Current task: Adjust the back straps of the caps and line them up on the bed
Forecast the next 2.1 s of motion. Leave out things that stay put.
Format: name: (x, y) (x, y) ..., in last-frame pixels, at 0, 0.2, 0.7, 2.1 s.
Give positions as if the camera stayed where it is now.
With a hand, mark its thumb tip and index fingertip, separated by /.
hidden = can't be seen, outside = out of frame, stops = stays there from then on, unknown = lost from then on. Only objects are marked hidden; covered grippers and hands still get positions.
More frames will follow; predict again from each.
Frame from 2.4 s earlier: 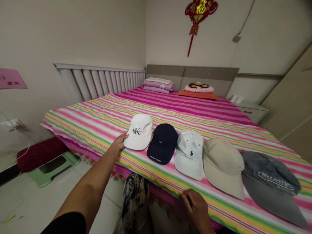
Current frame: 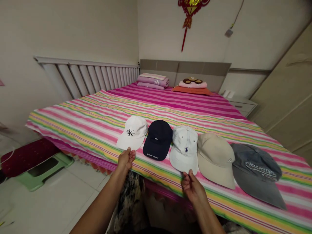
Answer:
left hand: (130, 148)/(130, 150) (131, 149)/(131, 151) (133, 149)/(133, 152) (167, 219)/(166, 225)
right hand: (187, 168)/(189, 173) (187, 168)/(189, 172) (188, 168)/(189, 172) (166, 203)/(168, 211)

